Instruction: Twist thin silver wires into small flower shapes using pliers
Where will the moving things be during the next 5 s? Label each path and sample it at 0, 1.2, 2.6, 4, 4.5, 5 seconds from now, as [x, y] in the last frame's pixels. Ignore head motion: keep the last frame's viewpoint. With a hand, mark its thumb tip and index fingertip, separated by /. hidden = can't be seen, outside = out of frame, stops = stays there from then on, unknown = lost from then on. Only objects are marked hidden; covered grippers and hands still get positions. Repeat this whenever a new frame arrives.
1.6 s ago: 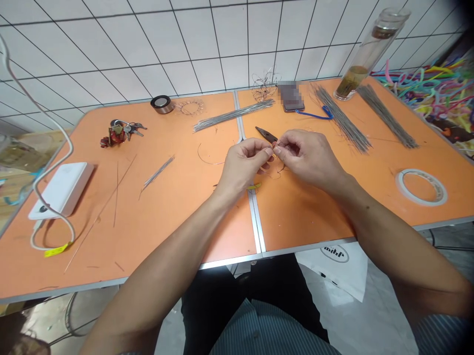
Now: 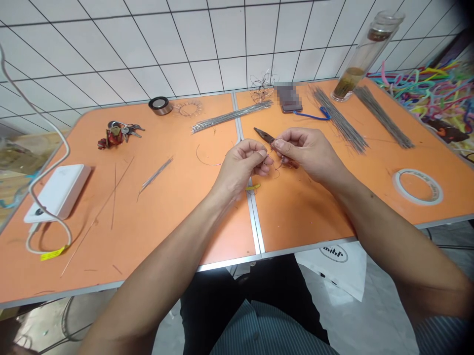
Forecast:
small looped wire flower: [276, 161] [274, 164] [271, 165] [269, 167] stops
left hand: [272, 152]/[264, 153] [271, 152]/[264, 152] [263, 159]/[261, 159] [270, 155]/[266, 162] [272, 155]/[263, 159] [266, 166]/[263, 160]
right hand: [267, 142]/[277, 150] [271, 154]/[274, 158] [273, 154]/[275, 157] [264, 161]/[270, 165] [259, 161]/[268, 162] [264, 162]/[270, 164]

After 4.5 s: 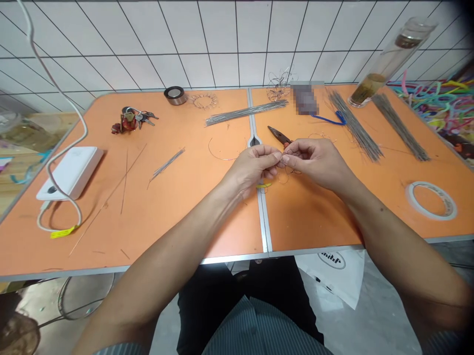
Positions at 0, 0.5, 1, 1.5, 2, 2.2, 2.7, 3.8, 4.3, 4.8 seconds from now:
small looped wire flower: [286, 168] [285, 169] [284, 167] [285, 167] [285, 169] [285, 168] [287, 160] hidden [321, 155] [321, 155]
curved thin silver wire: [217, 157] [217, 157] [217, 157] [217, 157] [217, 157] [217, 157] [217, 157] [217, 157] [232, 156] [232, 157]
left hand: [289, 155]/[280, 158] [281, 165]/[279, 159] [273, 165]/[276, 156] [279, 159]/[277, 163] [276, 158]/[276, 161] [278, 159]/[276, 161] [279, 159]/[273, 160] [193, 134]/[190, 135] [214, 159]/[221, 163] [214, 162]/[222, 168]
right hand: [276, 160]/[283, 162] [279, 161]/[284, 164] [285, 160]/[284, 159] [285, 159]/[283, 160] [280, 160]/[285, 163] [279, 158]/[283, 161] [286, 151]/[287, 154] [288, 143]/[284, 148] [252, 141]/[251, 144] [247, 139]/[245, 141]

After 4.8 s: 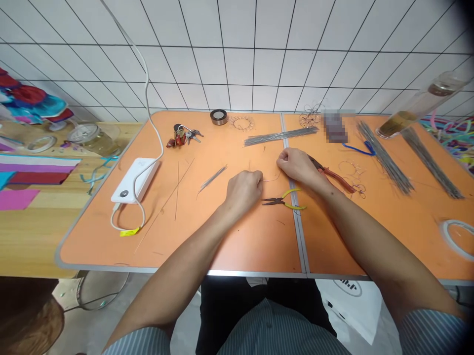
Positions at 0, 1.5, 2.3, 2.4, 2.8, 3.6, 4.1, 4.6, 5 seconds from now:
curved thin silver wire: [271, 179] [269, 171] [264, 177] [261, 180] [271, 169] [272, 177] [273, 177] stops
left hand: [255, 182]/[259, 188] [262, 163]/[259, 166] [260, 159]/[254, 164] [261, 160]/[254, 166] [269, 164]/[261, 171] [276, 175]/[271, 181] [276, 176]/[270, 181] [272, 175]/[273, 178] [273, 173]/[276, 175]
right hand: [282, 163]/[280, 165] [269, 170]/[272, 169] [265, 180]/[264, 181] [264, 183]/[260, 187] [276, 170]/[273, 168] [276, 175]/[273, 177] [279, 175]/[275, 180] [278, 174]/[277, 176] [278, 173]/[278, 174]

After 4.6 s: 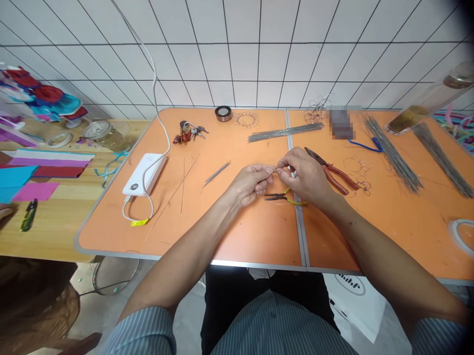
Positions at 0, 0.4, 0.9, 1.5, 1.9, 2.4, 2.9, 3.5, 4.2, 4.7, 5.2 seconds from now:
curved thin silver wire: [276, 170] [276, 168] [281, 155] [277, 160] [273, 166] [270, 166] [270, 166] [273, 167] [278, 160] [279, 155] [277, 168]
left hand: [274, 170]/[276, 173] [275, 168]/[278, 170] [268, 163]/[272, 163] [272, 161]/[270, 165] [276, 162]/[270, 170] [276, 167]/[268, 173] [275, 164]/[266, 171] [280, 163]/[269, 172] [276, 155]/[276, 166] [274, 160]/[275, 162] [280, 163]/[279, 171]
right hand: [281, 170]/[280, 171] [281, 168]/[280, 169] [289, 154]/[290, 156] [280, 156]/[283, 161] [275, 166]/[277, 168] [275, 168]/[276, 173] [275, 166]/[272, 168] [279, 168]/[277, 172] [283, 157]/[285, 160] [291, 151]/[295, 154] [283, 157]/[286, 159]

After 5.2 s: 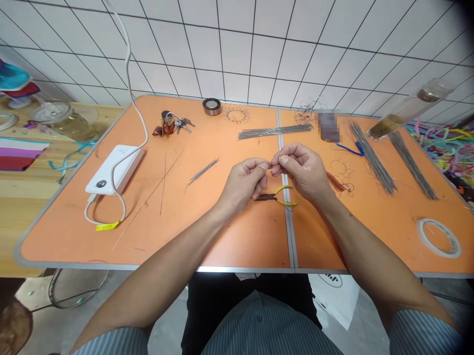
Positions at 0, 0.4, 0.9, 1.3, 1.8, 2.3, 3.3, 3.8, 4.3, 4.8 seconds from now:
curved thin silver wire: [270, 168] [263, 216] [267, 207] [267, 204] [267, 204] [267, 204] [267, 204] [268, 208] [272, 215] [272, 211]
left hand: [273, 163]/[271, 171] [267, 160]/[264, 167] [262, 158]/[262, 166] [262, 159]/[264, 168] [263, 159]/[264, 168] [263, 159]/[264, 168] [262, 159]/[264, 168] [264, 160]/[263, 168] stops
right hand: [277, 156]/[279, 159] [277, 155]/[277, 158] [272, 158]/[276, 159] [273, 158]/[275, 159] [272, 159]/[274, 160] [271, 159]/[273, 160] [270, 160]/[274, 160] [273, 162]/[273, 163] [269, 166]/[273, 161] [267, 161]/[273, 162]

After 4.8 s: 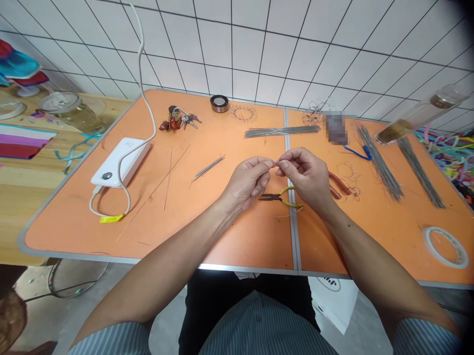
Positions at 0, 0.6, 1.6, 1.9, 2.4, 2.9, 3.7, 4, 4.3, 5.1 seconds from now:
curved thin silver wire: [278, 212] [279, 169] [253, 177] [268, 164] [272, 162] [273, 162] [272, 166] stops
left hand: [276, 161]/[274, 167] [282, 163]/[275, 172] [254, 146]/[253, 150] [254, 136]/[250, 143] [255, 133]/[254, 142] [256, 133]/[254, 142] [259, 137]/[256, 143] [258, 136]/[256, 143] [257, 135]/[255, 143] [254, 134]/[252, 142]
right hand: [276, 161]/[281, 162] [277, 161]/[280, 165] [256, 189]/[252, 193] [280, 158]/[280, 164] [282, 156]/[283, 162] [285, 156]/[284, 160] [270, 168]/[275, 164] [270, 167]/[274, 169] stops

